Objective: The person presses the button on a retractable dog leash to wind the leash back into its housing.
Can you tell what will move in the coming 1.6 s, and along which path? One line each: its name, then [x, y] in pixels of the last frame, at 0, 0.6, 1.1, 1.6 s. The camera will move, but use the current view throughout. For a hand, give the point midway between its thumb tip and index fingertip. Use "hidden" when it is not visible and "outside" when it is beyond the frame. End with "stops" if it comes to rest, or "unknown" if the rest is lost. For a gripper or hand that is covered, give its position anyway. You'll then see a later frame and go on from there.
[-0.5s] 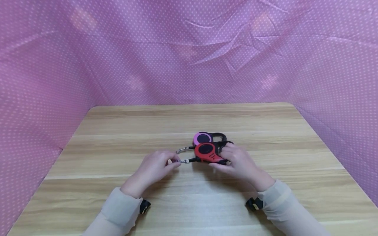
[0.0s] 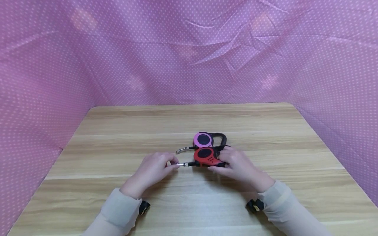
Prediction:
right hand: [214, 169] [213, 173] [214, 177] [215, 178]

